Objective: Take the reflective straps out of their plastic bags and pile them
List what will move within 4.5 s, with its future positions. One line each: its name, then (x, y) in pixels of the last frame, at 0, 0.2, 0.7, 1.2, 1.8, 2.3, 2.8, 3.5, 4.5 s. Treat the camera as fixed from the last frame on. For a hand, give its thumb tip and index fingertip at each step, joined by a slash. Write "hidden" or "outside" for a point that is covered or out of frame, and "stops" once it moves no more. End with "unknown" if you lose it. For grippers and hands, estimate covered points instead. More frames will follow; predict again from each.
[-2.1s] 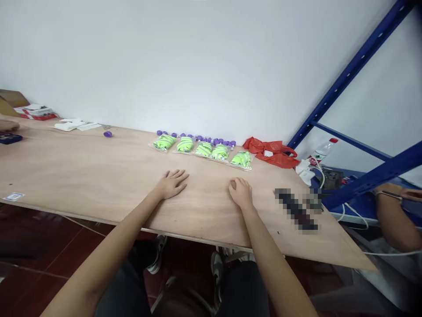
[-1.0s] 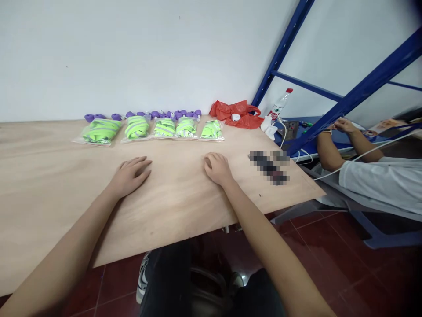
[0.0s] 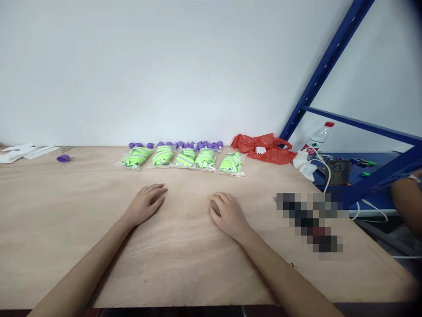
neon reflective strap: (231, 163) (231, 163) (231, 163) (231, 163) (231, 163) (231, 163) (231, 163) (226, 177) (204, 177)
clear plastic bag: (231, 164) (231, 164) (231, 164) (231, 164) (231, 164) (231, 164) (231, 164) (226, 177) (203, 178)
left hand: (163, 196)/(167, 190) (163, 197)/(166, 191) (165, 200)/(171, 189) (166, 197)/(171, 190) (166, 197)/(172, 189) (166, 196)/(171, 185) (167, 196)/(171, 185) (186, 189)/(189, 194) (191, 184)/(190, 189)
right hand: (213, 208)/(210, 204) (212, 207)/(210, 202) (212, 208)/(209, 206) (216, 206)/(212, 202) (222, 199)/(220, 196) (221, 196)/(218, 196) (238, 178)/(236, 165) (213, 185)/(211, 190) (191, 189)/(194, 192)

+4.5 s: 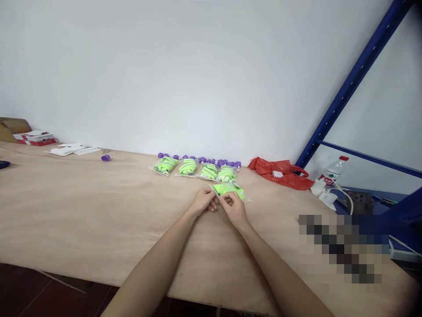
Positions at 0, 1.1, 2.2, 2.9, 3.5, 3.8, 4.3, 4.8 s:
clear plastic bag: (228, 191) (225, 195) (226, 196) (235, 193) (224, 194) (224, 194) (220, 193) (188, 167)
left hand: (219, 194)/(217, 198) (218, 197)/(212, 202) (219, 197)/(211, 203) (222, 191)/(225, 192) (214, 187)/(213, 194) (213, 186)/(212, 194) (208, 184)/(208, 191) (178, 174)/(180, 173)
right hand: (220, 197)/(222, 201) (221, 199)/(222, 204) (234, 190)/(233, 197) (246, 188)/(246, 189) (232, 196)/(229, 190) (233, 194)/(232, 188) (233, 194)/(232, 189) (246, 189)/(244, 190)

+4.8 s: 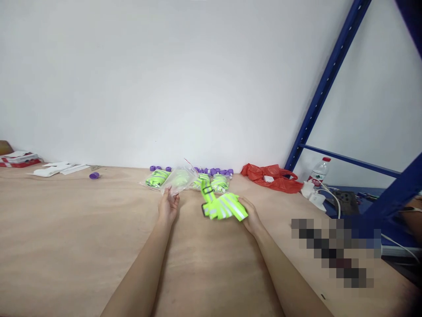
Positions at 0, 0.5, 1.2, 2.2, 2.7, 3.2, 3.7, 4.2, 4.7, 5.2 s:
neon reflective strap: (223, 205) (204, 246) (207, 243) (208, 211) (208, 212) (206, 210) (204, 212) (208, 210) (213, 206) (215, 208)
clear plastic bag: (179, 179) (219, 208) (242, 185) stops
left hand: (169, 188)/(171, 186) (205, 197)/(205, 199) (210, 241)/(205, 234) (205, 195)/(207, 198) (208, 208)/(209, 193) (205, 199)/(202, 190) (205, 199)/(202, 190) (210, 201)/(205, 191) (215, 206)/(210, 191) (216, 203)/(210, 189)
right hand: (237, 197)/(235, 199) (232, 199)/(233, 203) (246, 199)/(245, 203) (218, 204)/(221, 196) (221, 202)/(231, 192) (210, 213)/(211, 208) (213, 213)/(209, 216) (213, 209)/(209, 208) (216, 205)/(215, 207) (212, 209)/(215, 205)

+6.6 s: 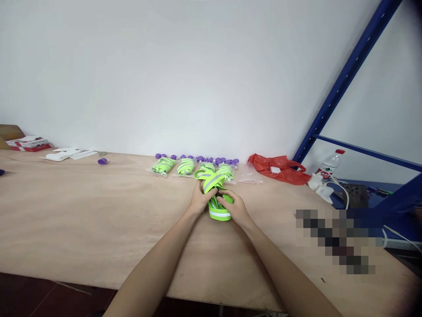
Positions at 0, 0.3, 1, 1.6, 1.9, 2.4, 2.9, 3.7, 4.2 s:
neon reflective strap: (218, 195) (214, 196) (217, 199) (216, 201) (217, 206) (262, 167) (281, 182) stops
neon reflective strap: (226, 171) (226, 171) (226, 171) (226, 171) (226, 171) (226, 171) (226, 171) (223, 175) (219, 188)
clear plastic bag: (227, 173) (227, 173) (227, 173) (227, 173) (227, 173) (227, 173) (227, 173) (222, 176) (219, 189)
left hand: (217, 188)/(210, 177) (210, 182)/(205, 176) (206, 183)/(210, 185) (211, 185)/(215, 188) (217, 193)/(221, 192) (221, 195)/(219, 181) (219, 196)/(221, 193) (215, 196)/(219, 195) (221, 193)/(218, 205)
right hand: (217, 198)/(217, 192) (215, 202)/(215, 191) (238, 187)/(235, 191) (226, 192)/(225, 182) (223, 194)/(218, 188) (266, 161)/(271, 155) (246, 181)/(247, 172) (228, 187)/(226, 187) (219, 202)/(222, 206)

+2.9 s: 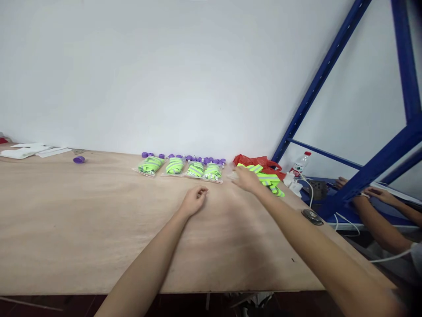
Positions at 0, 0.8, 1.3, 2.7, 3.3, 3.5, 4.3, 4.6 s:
neon reflective strap: (212, 172) (212, 174) (209, 185) (210, 185) (208, 184) (212, 185) (207, 182) (211, 186)
clear plastic bag: (212, 173) (211, 175) (209, 186) (211, 186) (209, 186) (213, 187) (210, 184) (212, 187)
left hand: (207, 194)/(209, 191) (204, 193)/(208, 193) (210, 191)/(207, 202) (208, 196)/(205, 203) (208, 200)/(207, 205) (210, 197)/(207, 205) (202, 184)/(199, 182) (206, 188)/(203, 185)
right hand: (232, 179)/(233, 171) (216, 185)/(214, 185) (207, 199)/(210, 203) (209, 197)/(210, 202) (214, 194)/(214, 196) (223, 188)/(222, 189) (219, 187)/(219, 185) (218, 188)/(217, 184)

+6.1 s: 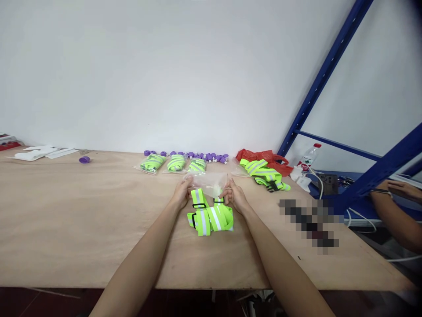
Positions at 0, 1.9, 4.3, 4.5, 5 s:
neon reflective strap: (211, 217) (207, 192) (204, 195) stops
clear plastic bag: (210, 184) (220, 168) stops
left hand: (194, 176)/(195, 177) (204, 182)/(202, 184) (202, 186)/(199, 178) stops
right hand: (230, 177)/(223, 188) (219, 186)/(219, 187) (214, 192)/(212, 187) stops

